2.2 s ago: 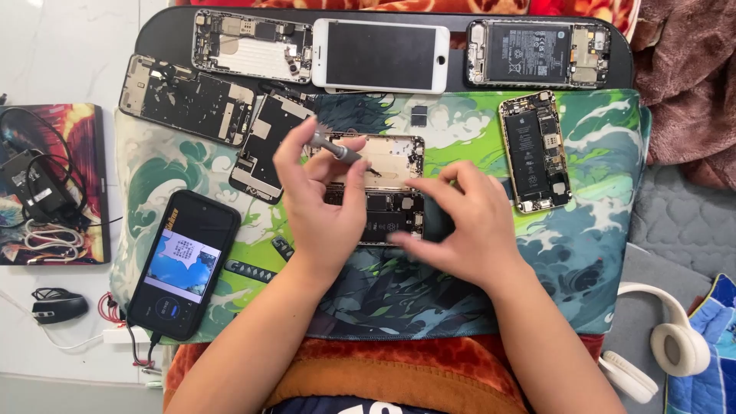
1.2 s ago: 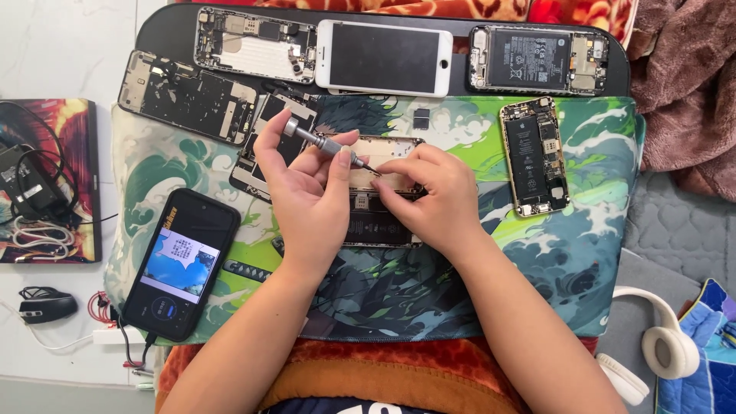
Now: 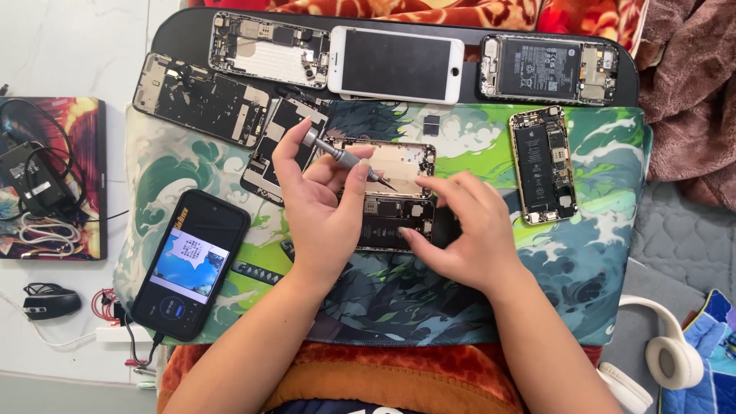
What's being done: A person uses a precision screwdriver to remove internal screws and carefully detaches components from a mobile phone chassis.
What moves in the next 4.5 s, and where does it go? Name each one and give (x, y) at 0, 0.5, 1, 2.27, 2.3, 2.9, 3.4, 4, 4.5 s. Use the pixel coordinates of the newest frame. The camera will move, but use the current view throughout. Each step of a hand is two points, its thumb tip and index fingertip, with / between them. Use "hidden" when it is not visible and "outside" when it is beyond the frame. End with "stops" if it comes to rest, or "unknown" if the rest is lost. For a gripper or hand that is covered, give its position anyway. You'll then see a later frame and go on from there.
gray precision screwdriver: (346, 159) (408, 203) (412, 202) (438, 229) (437, 228) (428, 229) (422, 229) (431, 236) hidden
left hand: (361, 167)/(305, 123) (426, 214)/(403, 175) (427, 212)/(410, 174) (433, 234)/(455, 223) (432, 236)/(455, 224) (438, 232)/(458, 224) (444, 229)/(461, 227) (439, 239)/(463, 238) (428, 227)/(453, 218)
right hand: (404, 228)/(414, 181) (410, 245)/(417, 193) (414, 245)/(420, 194) (413, 243)/(428, 204) (413, 243)/(432, 209) (415, 238)/(423, 196) (418, 237)/(420, 196) (426, 235)/(423, 197) (421, 238)/(418, 196)

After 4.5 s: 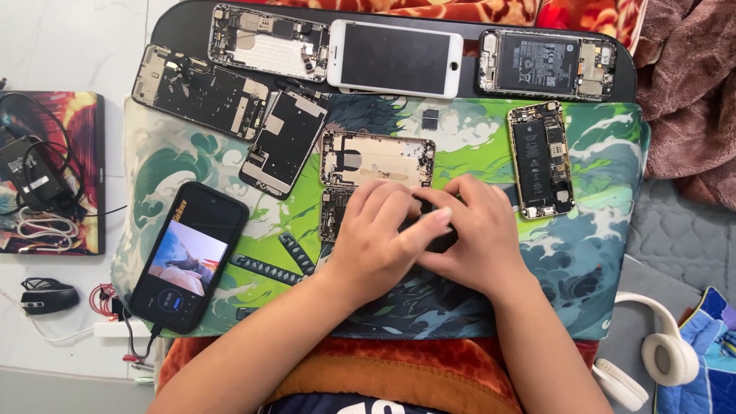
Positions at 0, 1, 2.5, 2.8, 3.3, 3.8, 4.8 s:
gray precision screwdriver: hidden hidden (361, 155) (363, 155) (353, 154) (341, 150) (338, 149)
left hand: (426, 220)/(451, 211) (444, 221)/(452, 211) (375, 164)/(342, 124) (376, 164)/(344, 124) (370, 169)/(330, 126) (361, 166)/(313, 124) (361, 162)/(304, 117)
right hand: (419, 231)/(416, 189) (411, 230)/(419, 192) (403, 243)/(411, 189) (403, 243)/(411, 189) (413, 294)/(411, 284) (514, 353)/(527, 358) (386, 181)/(385, 175)

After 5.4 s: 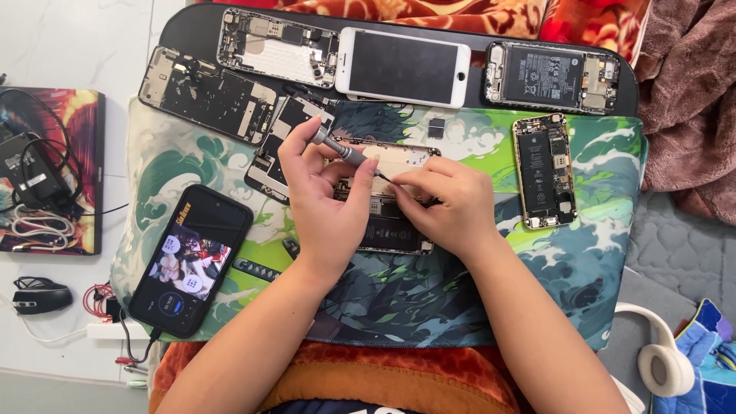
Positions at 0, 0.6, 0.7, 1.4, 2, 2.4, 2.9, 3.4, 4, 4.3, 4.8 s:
gray precision screwdriver: (350, 154) (346, 154) (346, 154) (354, 160) (421, 204) (427, 202) (433, 208) hidden hidden hidden (448, 230)
left hand: (370, 168)/(319, 122) (367, 166)/(314, 122) (368, 166)/(315, 122) (375, 173)/(323, 129) (440, 217)/(420, 178) (437, 212)/(421, 175) (445, 215)/(438, 184) (453, 226)/(476, 214) (460, 229)/(483, 218) (467, 239)/(483, 218) (461, 231)/(483, 228)
right hand: (397, 188)/(396, 182) (397, 186)/(395, 182) (397, 186)/(395, 182) (402, 196)/(403, 177) (431, 245)/(441, 194) (430, 247)/(436, 196) (430, 248)/(436, 197) (429, 246)/(437, 197) (428, 244)/(438, 199) (429, 241)/(438, 194) (436, 235)/(437, 204)

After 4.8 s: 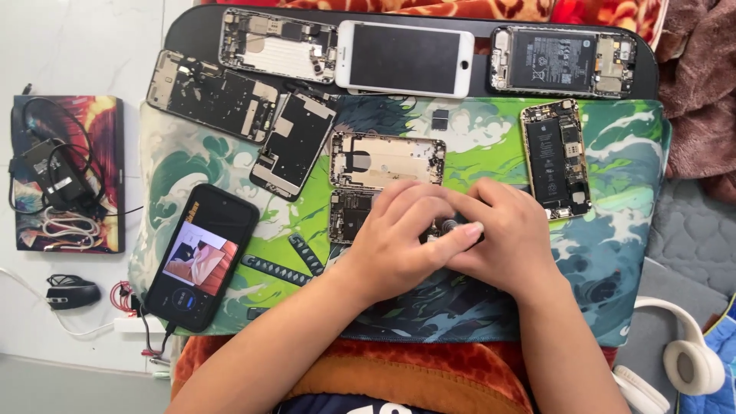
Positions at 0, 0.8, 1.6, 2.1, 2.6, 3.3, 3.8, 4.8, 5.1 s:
gray precision screwdriver: (444, 228) (448, 224) hidden hidden hidden hidden (387, 186) (372, 161) (366, 160)
left hand: (458, 228)/(479, 226) (457, 227)/(482, 223) (461, 224)/(477, 211) (460, 225)/(472, 212) (456, 225)/(465, 203) (448, 229)/(470, 220) (402, 196)/(376, 171) (383, 169)/(354, 132) (384, 170)/(341, 132)
right hand: (439, 232)/(439, 200) (431, 240)/(439, 195) (430, 242)/(440, 198) (432, 242)/(437, 197) (430, 240)/(451, 209) (433, 240)/(438, 198) (430, 246)/(433, 191) (427, 248)/(432, 193) (426, 233)/(434, 188)

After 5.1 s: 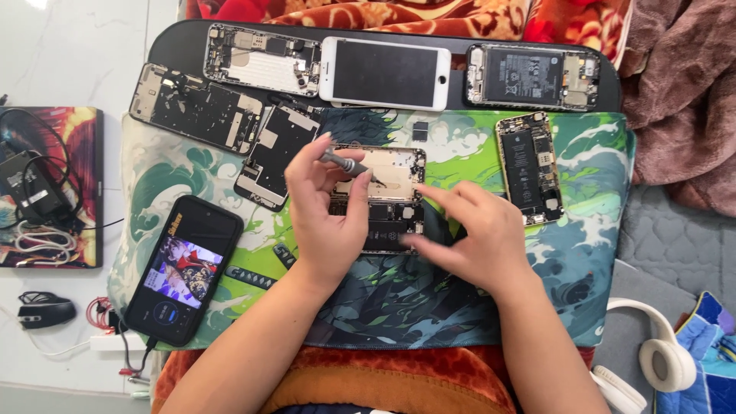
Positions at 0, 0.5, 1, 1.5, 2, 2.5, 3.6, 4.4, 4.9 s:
gray precision screwdriver: (350, 166) (352, 173) (354, 176) (361, 179) (365, 183) (372, 190) (416, 217) (428, 222) (435, 225)
left hand: (367, 174)/(324, 139) (372, 182)/(318, 141) (374, 184)/(325, 145) (377, 189)/(338, 152) (381, 191)/(348, 156) (395, 201)/(368, 167) (429, 222)/(428, 191) (434, 226)/(440, 202) (432, 234)/(453, 225)
right hand: (409, 236)/(415, 192) (390, 200)/(388, 191) (393, 200)/(391, 196) (392, 203)/(390, 201) (391, 203)/(392, 203) (401, 225)/(404, 195) (414, 248)/(423, 203) (415, 246)/(420, 200) (416, 243)/(417, 196)

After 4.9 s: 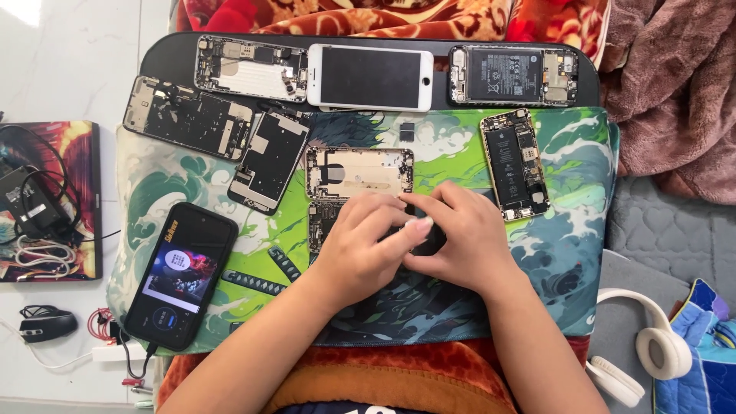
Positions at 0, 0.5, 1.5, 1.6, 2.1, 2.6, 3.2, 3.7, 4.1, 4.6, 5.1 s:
gray precision screwdriver: (419, 225) (412, 237) hidden hidden hidden hidden (341, 170) (347, 171) (350, 171) (326, 165) (320, 164)
left hand: (416, 234)/(434, 224) (420, 239)/(440, 238) (417, 235)/(437, 231) (417, 233)/(436, 230) (414, 238)/(437, 236) (408, 232)/(438, 223) (351, 178)/(325, 144) (359, 179)/(336, 145) (360, 180)/(339, 145) (340, 172)/(287, 135) (339, 171)/(281, 134)
right hand: (404, 244)/(403, 198) (405, 243)/(407, 201) (403, 245)/(403, 199) (400, 245)/(404, 199) (405, 243)/(404, 199) (401, 243)/(402, 199) (398, 249)/(400, 197) (396, 251)/(400, 198) (397, 251)/(400, 199) (370, 202)/(377, 186) (367, 193)/(369, 189)

